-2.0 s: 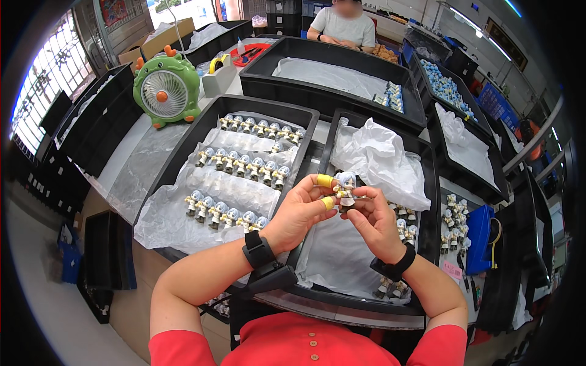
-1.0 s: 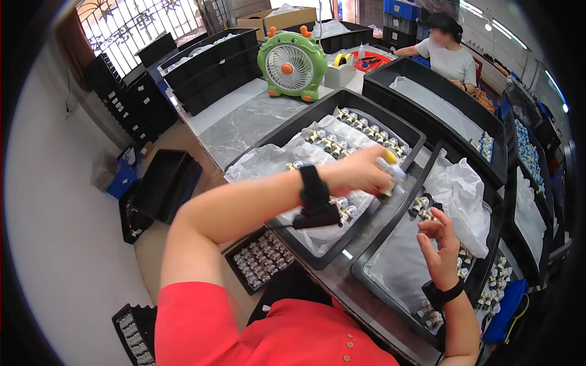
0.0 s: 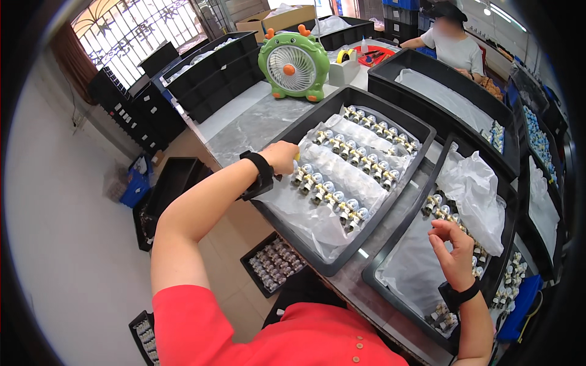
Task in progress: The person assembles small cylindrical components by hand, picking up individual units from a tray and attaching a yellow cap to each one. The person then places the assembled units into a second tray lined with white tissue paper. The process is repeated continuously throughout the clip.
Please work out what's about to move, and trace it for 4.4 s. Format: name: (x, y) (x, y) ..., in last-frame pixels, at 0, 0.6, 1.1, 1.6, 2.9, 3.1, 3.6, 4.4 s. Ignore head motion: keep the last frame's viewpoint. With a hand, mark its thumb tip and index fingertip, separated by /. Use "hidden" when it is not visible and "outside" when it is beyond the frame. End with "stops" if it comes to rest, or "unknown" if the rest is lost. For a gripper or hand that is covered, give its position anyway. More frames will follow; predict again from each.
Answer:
white tissue paper sheet: (307, 216) (307, 216) (307, 216) (307, 216) (288, 210) (287, 210) (286, 204) (317, 177)
left hand: (285, 165)/(291, 159) (283, 173)/(287, 163) (283, 163)/(287, 157) (282, 165)/(285, 162) (259, 180)/(268, 163) (254, 181)/(263, 162) (255, 149)/(263, 149) (291, 148)/(291, 123)
right hand: (434, 238)/(435, 223) (432, 240)/(432, 228) (430, 242)/(430, 230) (430, 243)/(430, 231) (390, 260)/(388, 244) (367, 262)/(363, 232) (334, 258)/(323, 219) (385, 192)/(383, 180)

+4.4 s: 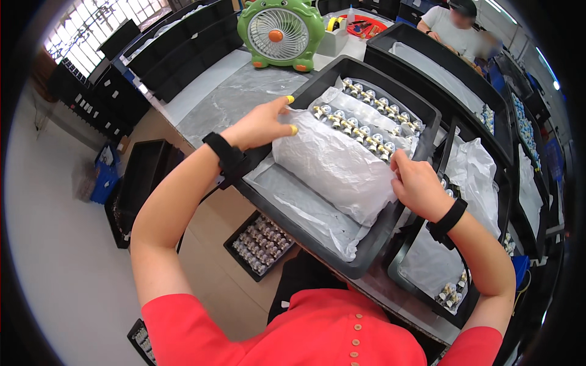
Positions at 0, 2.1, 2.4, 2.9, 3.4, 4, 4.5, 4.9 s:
white tissue paper sheet: (334, 167) (347, 172) stops
white-haired figurine: (444, 294) (444, 294) (444, 294) (444, 294) (442, 288) (455, 217) (449, 211) (450, 206)
left hand: (291, 129)/(289, 98) outside/(461, 364) (452, 279)/(469, 261) (471, 212)/(476, 199) (454, 215)/(458, 208) (462, 211)/(460, 199) (449, 205)/(451, 191) (450, 203)/(452, 191)

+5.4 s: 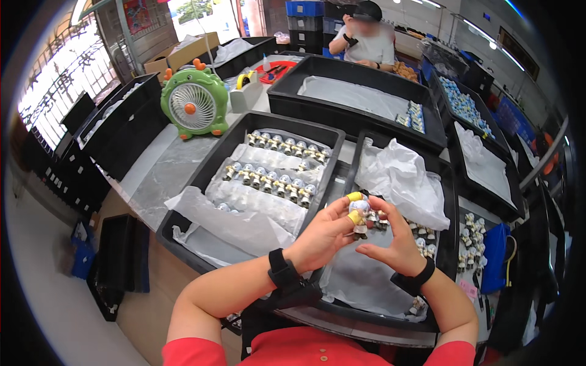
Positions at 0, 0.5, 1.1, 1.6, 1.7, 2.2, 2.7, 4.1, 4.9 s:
left hand: (357, 213)/(363, 196) (359, 210)/(370, 199) (367, 213)/(375, 198) (366, 234)/(370, 195) stops

